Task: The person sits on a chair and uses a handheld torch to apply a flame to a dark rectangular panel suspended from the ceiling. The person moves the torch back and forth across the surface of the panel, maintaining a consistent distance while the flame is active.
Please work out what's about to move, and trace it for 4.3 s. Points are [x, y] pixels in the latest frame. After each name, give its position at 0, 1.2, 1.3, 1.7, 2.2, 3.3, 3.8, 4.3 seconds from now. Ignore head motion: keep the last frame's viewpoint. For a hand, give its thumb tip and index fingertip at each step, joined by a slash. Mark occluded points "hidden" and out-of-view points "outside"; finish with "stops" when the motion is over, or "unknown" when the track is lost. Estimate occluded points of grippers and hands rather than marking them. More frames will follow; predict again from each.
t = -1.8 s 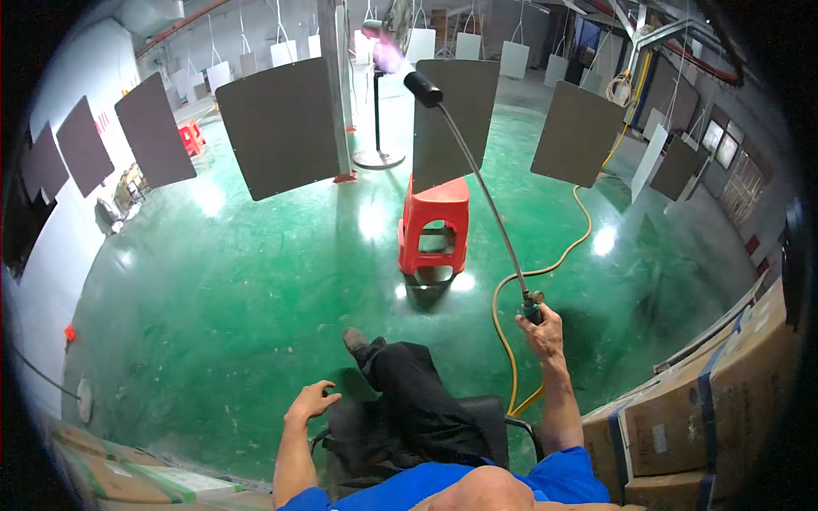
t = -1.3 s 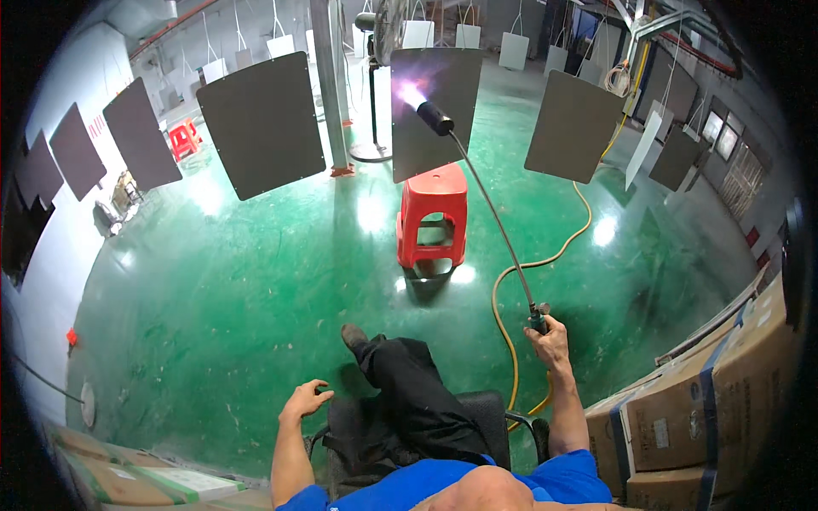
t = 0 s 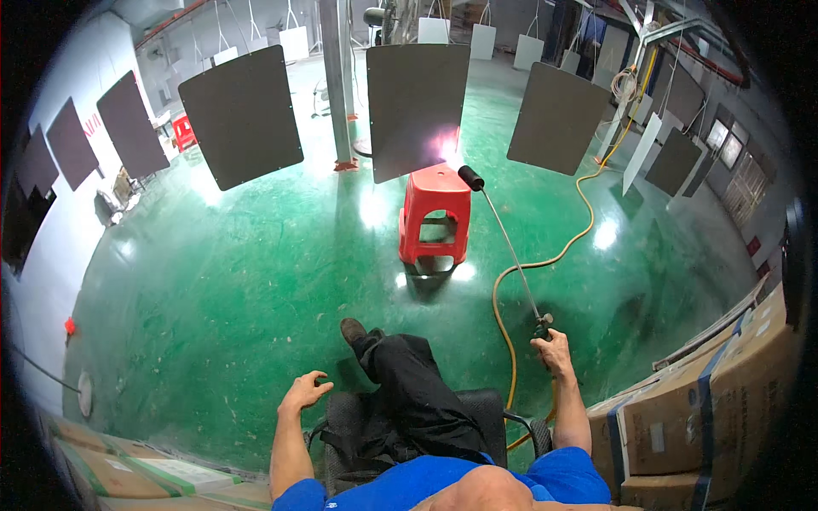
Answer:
long-wand gas torch: [510, 248] [479, 188] [477, 188] [509, 181] [486, 225] [427, 177] [392, 221] [417, 251]
left hand: [331, 386]/[322, 376] [330, 383]/[321, 372] [330, 383]/[321, 373] [331, 382]/[322, 372] [331, 383]/[322, 372] [350, 383]/[341, 369] [347, 382]/[339, 368] [342, 381]/[333, 368]
right hand: [534, 340]/[539, 341] [524, 306]/[531, 304] [524, 303]/[529, 299] [535, 292]/[540, 289] [520, 326]/[528, 326] [479, 295]/[486, 292] [459, 316]/[469, 309] [475, 336]/[484, 330]

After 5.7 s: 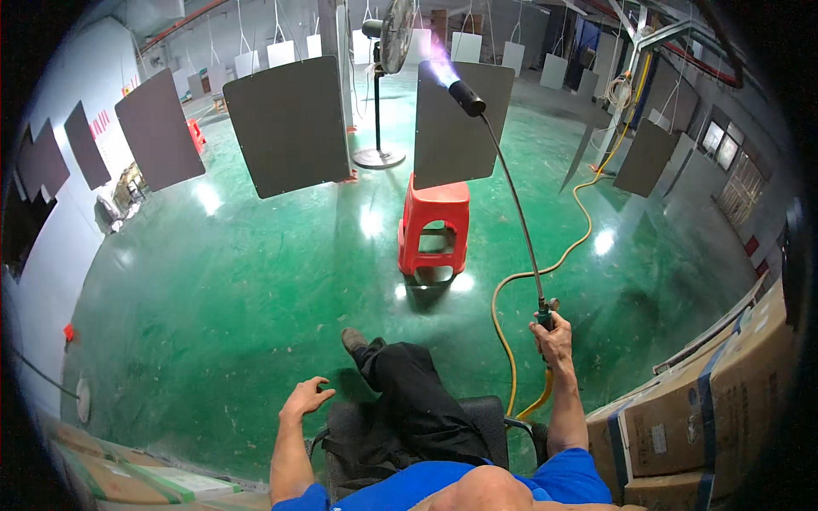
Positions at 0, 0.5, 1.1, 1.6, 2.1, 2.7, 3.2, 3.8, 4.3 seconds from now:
long-wand gas torch: [519, 207] [494, 265] [501, 271] [519, 262] [535, 207] [476, 196] [511, 198] [482, 243] [453, 227]
right hand: [531, 325]/[535, 319] [525, 362]/[531, 361] [525, 360]/[532, 360] [535, 352]/[541, 354] [548, 315]/[553, 314] [521, 316]/[526, 311] [533, 304]/[538, 300] [517, 335]/[526, 336] [501, 330]/[509, 328]

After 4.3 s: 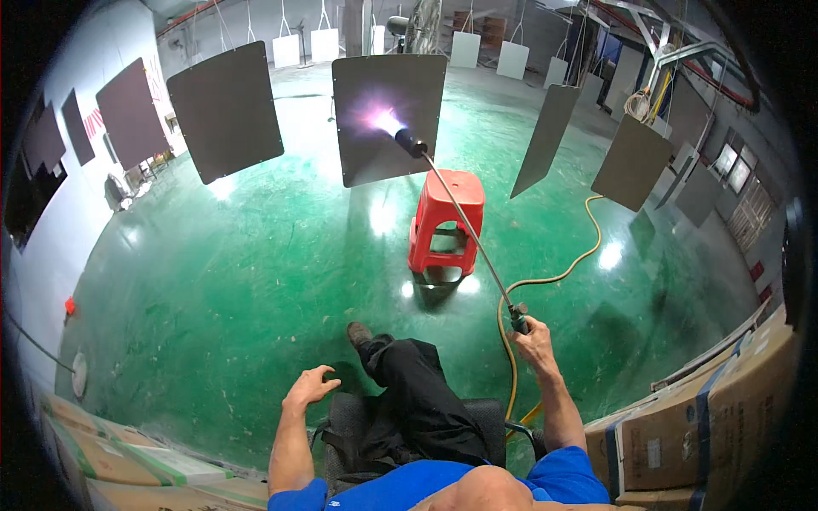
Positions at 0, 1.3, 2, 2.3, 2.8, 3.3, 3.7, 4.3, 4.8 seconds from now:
long-wand gas torch: [470, 229] [427, 251] [475, 251] [535, 225] [552, 238] [529, 271] [525, 286] [544, 267] [557, 213]
right hand: [510, 333]/[518, 333] [482, 338]/[489, 331] [510, 348]/[519, 346] [540, 344]/[544, 339] [556, 352]/[560, 348] [546, 374]/[551, 374] [542, 381]/[547, 379] [547, 349]/[550, 349] [559, 309]/[562, 305]

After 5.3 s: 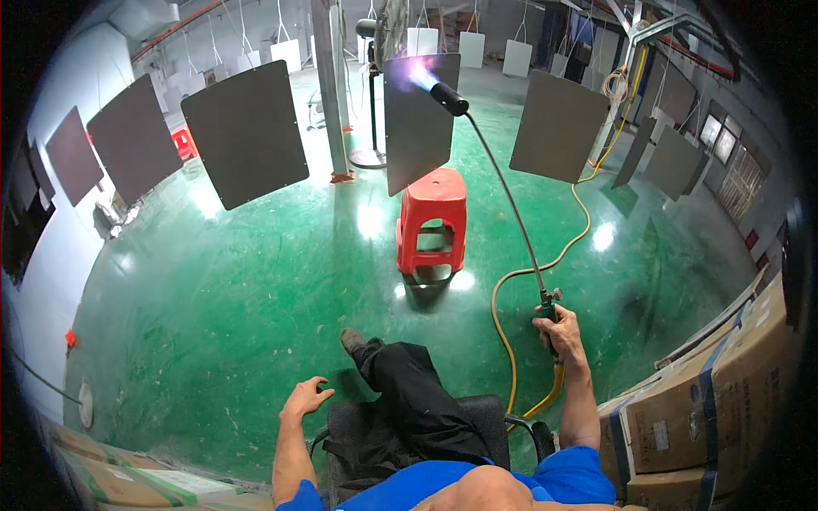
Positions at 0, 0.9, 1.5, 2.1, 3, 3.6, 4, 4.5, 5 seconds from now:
long-wand gas torch: [511, 198] [513, 220] [471, 260] [476, 208] [427, 233] [441, 267] [477, 240] [529, 195] [511, 246]
right hand: [536, 320]/[538, 311] [535, 319]/[537, 313] [512, 353]/[518, 351] [512, 318]/[517, 320] [486, 337]/[491, 332] [493, 353]/[502, 352] [509, 339]/[517, 339] [538, 311]/[545, 313] [528, 344]/[536, 346]

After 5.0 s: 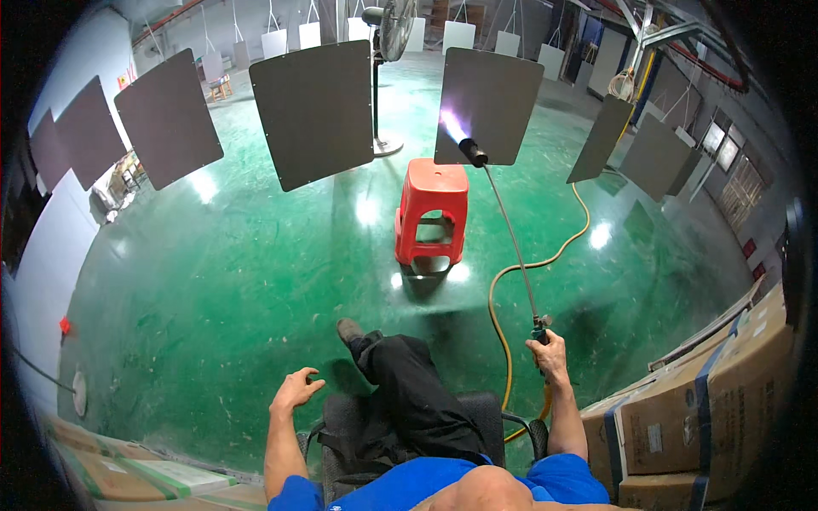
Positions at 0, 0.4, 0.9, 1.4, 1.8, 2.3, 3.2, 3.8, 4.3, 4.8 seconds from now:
long-wand gas torch: [515, 241] [509, 263] [533, 266] [556, 220] [530, 193] [523, 194] [515, 248] [489, 223] [472, 178] [460, 236]
left hand: [323, 384]/[314, 372] [323, 383]/[314, 372] [324, 383]/[314, 371] [328, 383]/[318, 370] [326, 382]/[315, 370] [325, 383]/[315, 371] [326, 385]/[317, 373] [330, 385]/[319, 372] [365, 389]/[358, 373] [343, 364]/[335, 353]
right hand: [529, 341]/[536, 343] [527, 352]/[533, 354] [539, 354]/[545, 356] [557, 322]/[560, 321] [540, 310]/[544, 307] [537, 308]/[542, 304] [531, 343]/[538, 344] [515, 328]/[519, 327] [514, 306]/[517, 300] [508, 334]/[514, 334]

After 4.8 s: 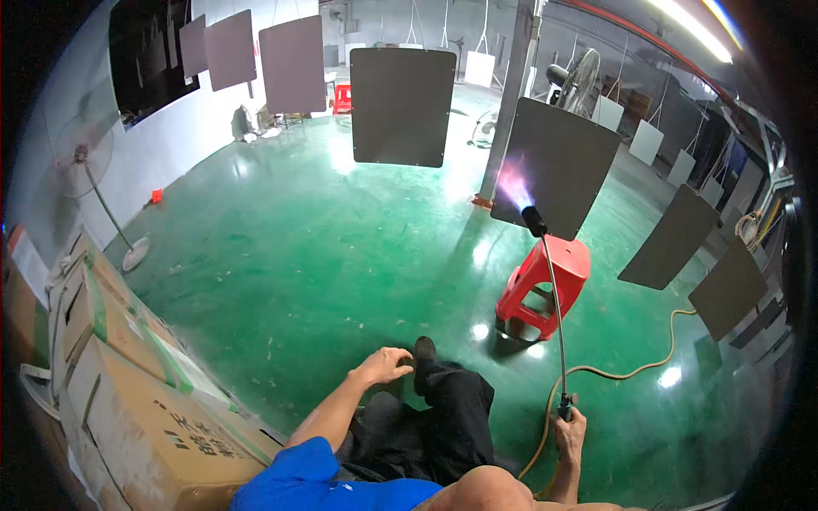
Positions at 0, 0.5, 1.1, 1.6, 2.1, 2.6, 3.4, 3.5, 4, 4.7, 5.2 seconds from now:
long-wand gas torch: [560, 313] [575, 330] [650, 328] [619, 353] [599, 370] [614, 372] [659, 319] [656, 316] [628, 320] [607, 341] [601, 318]
left hand: [410, 369]/[408, 357] [392, 358]/[388, 349] [380, 367]/[379, 354] stops
right hand: [554, 416]/[558, 418] [556, 425]/[562, 427] [593, 420]/[599, 417] [573, 436]/[578, 434] [562, 448]/[565, 448] [574, 441]/[578, 441] [612, 406]/[616, 406] [608, 407]/[612, 406] [584, 425]/[590, 421] [572, 431]/[576, 435] [566, 417]/[571, 420]

